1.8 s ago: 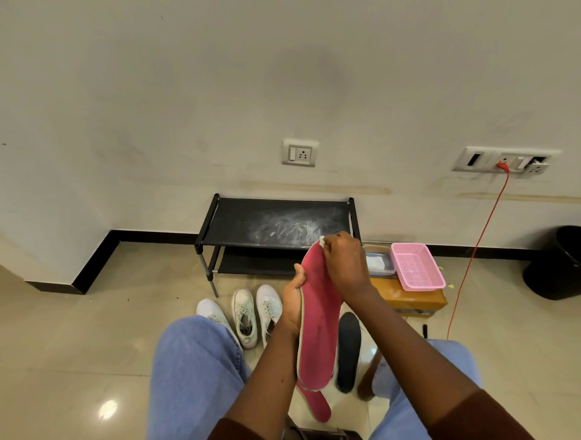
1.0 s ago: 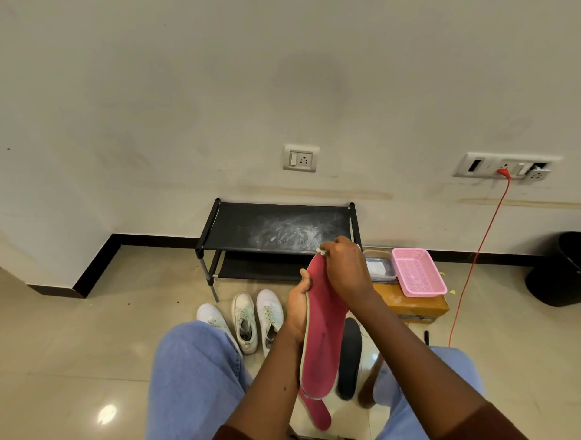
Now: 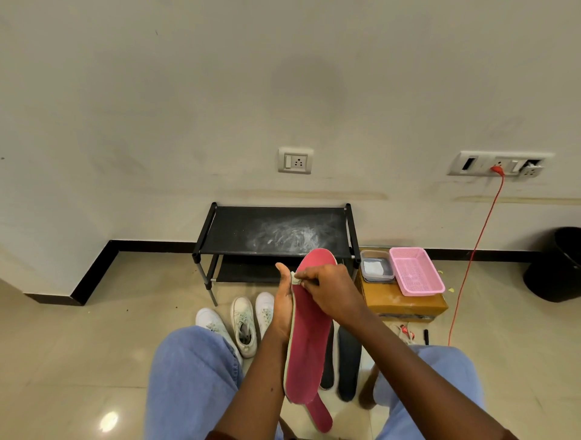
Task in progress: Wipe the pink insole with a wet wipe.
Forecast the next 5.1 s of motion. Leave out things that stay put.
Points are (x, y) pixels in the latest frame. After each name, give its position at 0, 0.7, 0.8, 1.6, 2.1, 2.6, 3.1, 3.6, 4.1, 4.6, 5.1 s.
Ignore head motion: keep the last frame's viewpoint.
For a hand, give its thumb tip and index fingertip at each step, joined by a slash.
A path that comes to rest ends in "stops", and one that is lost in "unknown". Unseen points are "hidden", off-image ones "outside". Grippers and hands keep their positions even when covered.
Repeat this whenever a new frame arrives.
pink insole: (310, 330) (307, 317) (308, 313) (314, 311) (315, 306) (315, 299) (311, 294) (308, 294) (308, 294) (307, 288) (313, 284)
white wet wipe: (297, 279) (305, 273) (307, 273) (324, 239) (326, 244) (327, 251) (320, 263) (307, 277) (304, 281) (303, 282) (337, 233)
left hand: (304, 262)/(334, 271) (292, 260)/(328, 268) (293, 259)/(328, 265) (297, 257)/(326, 262) (299, 252)/(330, 258) (297, 244)/(333, 253) (295, 238)/(329, 250) (292, 238)/(328, 251) (290, 234)/(326, 246) (282, 230)/(323, 233) (294, 232)/(331, 245)
right hand: (305, 274)/(297, 268) (309, 272)/(304, 261) (309, 270)/(305, 261) (335, 240)/(323, 235) (333, 243)/(328, 234) (339, 253)/(325, 243) (334, 259)/(320, 256) (324, 276)/(303, 273) (319, 281)/(300, 279) (317, 282)/(299, 280) (342, 231)/(333, 220)

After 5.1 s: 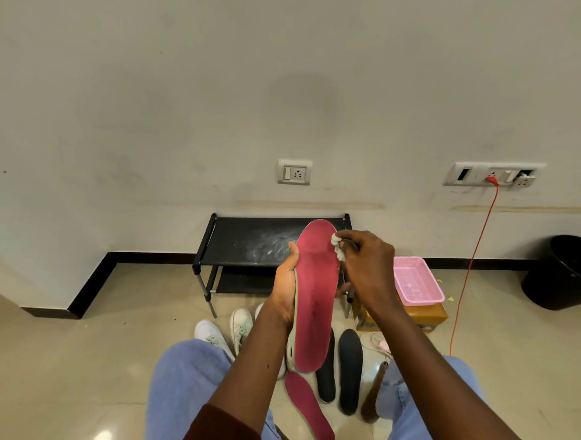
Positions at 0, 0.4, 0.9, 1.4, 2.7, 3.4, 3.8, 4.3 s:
pink insole: (315, 296) (307, 283) (313, 290) (317, 285) (312, 263) (314, 252) (320, 243) (319, 252)
white wet wipe: (338, 245) (305, 292) (306, 262) (313, 260) (311, 243) (306, 288) (311, 262) (314, 267)
left hand: (296, 244)/(332, 256) (287, 237)/(326, 245) (292, 241)/(323, 258) (286, 235)/(328, 247) (294, 232)/(335, 239) (292, 233)/(329, 246) (302, 240)/(335, 249) (299, 239)/(337, 249)
right hand: (343, 242)/(333, 232) (315, 289)/(300, 284) (317, 263)/(304, 257) (322, 256)/(314, 247) (323, 245)/(308, 231) (314, 274)/(297, 271) (320, 257)/(305, 251) (328, 258)/(312, 253)

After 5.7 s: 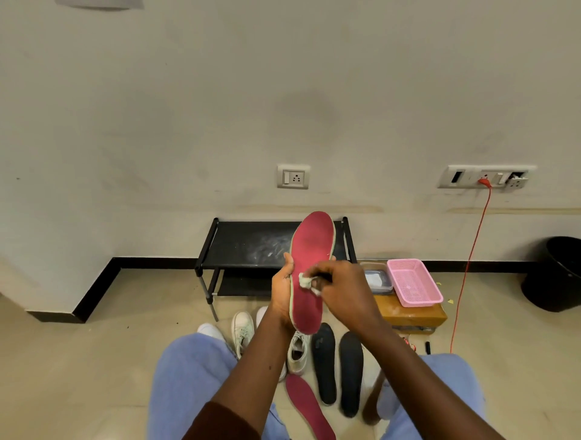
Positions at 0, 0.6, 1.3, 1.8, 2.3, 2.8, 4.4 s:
pink insole: (310, 267) (309, 288) (270, 283) (262, 274) (267, 299) (272, 331) (267, 382)
white wet wipe: (307, 282) (306, 311) (270, 314) (259, 306) (272, 265) (279, 346) (305, 363)
left hand: (289, 253)/(323, 258) (286, 271)/(322, 276) (254, 274)/(286, 278) (245, 272)/(278, 275) (254, 295)/(279, 292) (263, 340)/(271, 336) (288, 376)/(290, 375)
right hand: (317, 275)/(304, 270) (315, 303)/(301, 299) (279, 295)/(266, 293) (266, 301)/(255, 301) (277, 267)/(270, 266) (283, 348)/(276, 340) (308, 369)/(301, 361)

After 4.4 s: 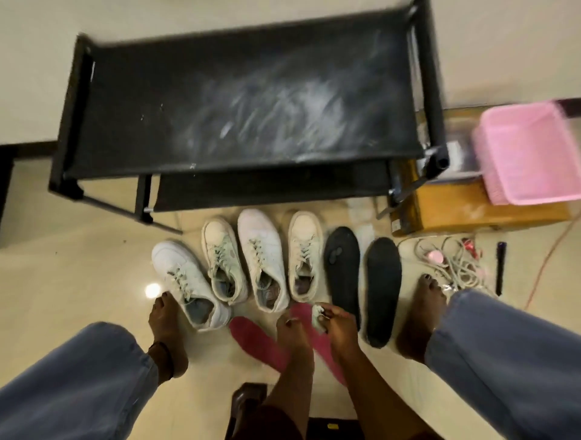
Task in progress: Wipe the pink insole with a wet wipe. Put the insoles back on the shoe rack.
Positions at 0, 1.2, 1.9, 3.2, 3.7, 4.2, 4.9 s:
pink insole: (261, 346) (274, 322) (266, 343) (240, 295) (202, 198) (207, 191) (200, 187)
pink insole: (319, 340) (319, 340) (319, 331) (289, 294) (240, 199) (235, 192) (234, 187)
white wet wipe: (319, 318) (449, 153) stops
left hand: (294, 322)/(296, 316) (426, 211)/(425, 198) (292, 363)/(278, 363) (244, 313)/(228, 307) (194, 193)/(189, 180) (195, 179)/(193, 177) (320, 285)/(318, 270)
right hand: (324, 319)/(312, 312) (445, 196)/(439, 184) (323, 349)/(327, 338) (296, 304)/(297, 286) (242, 182)/(250, 179) (236, 170)/(243, 167) (345, 281)/(345, 279)

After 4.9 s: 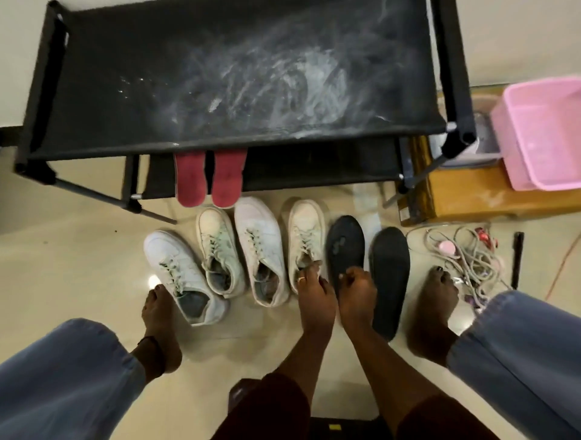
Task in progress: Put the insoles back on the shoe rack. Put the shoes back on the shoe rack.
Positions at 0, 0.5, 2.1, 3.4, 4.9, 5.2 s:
black insole: (346, 249) (349, 265) (305, 176) (297, 180) stops
black insole: (389, 279) (392, 274) (343, 181) stops
white sneaker: (184, 277) (184, 277) (184, 277) (179, 275) outside (20, 92)
white sneaker: (261, 250) (261, 250) (261, 250) (265, 247) (128, 128) (159, 69)
left hand: (322, 280)/(320, 264) (351, 294)/(328, 286) (278, 166)/(279, 166) (219, 311)/(200, 313) (2, 371)/(64, 311) (88, 201)/(93, 187)
right hand: (349, 276)/(349, 273) (384, 294)/(410, 295) (352, 148)/(362, 147) (261, 303)/(276, 287) (90, 307)/(102, 295) (114, 130)/(150, 128)

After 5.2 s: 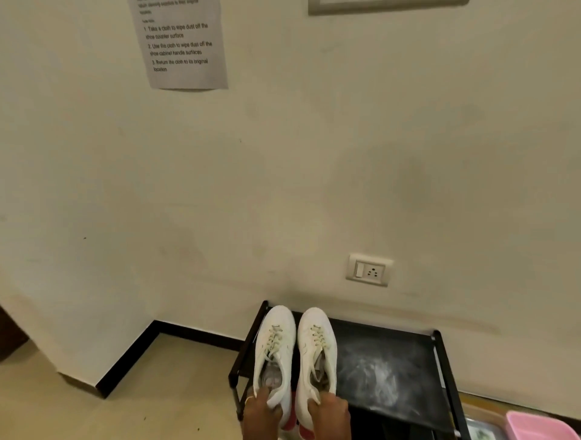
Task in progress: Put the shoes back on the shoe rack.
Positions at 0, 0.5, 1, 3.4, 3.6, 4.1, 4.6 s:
cream sneaker: outside outside outside hidden hidden hidden (356, 359)
cream sneaker: outside outside outside hidden hidden hidden (396, 362)
left hand: (287, 415)/(284, 407) (276, 387)/(273, 373) (284, 439)/(268, 414) unknown
right hand: (311, 390)/(316, 389) (304, 382)/(307, 385) outside unknown

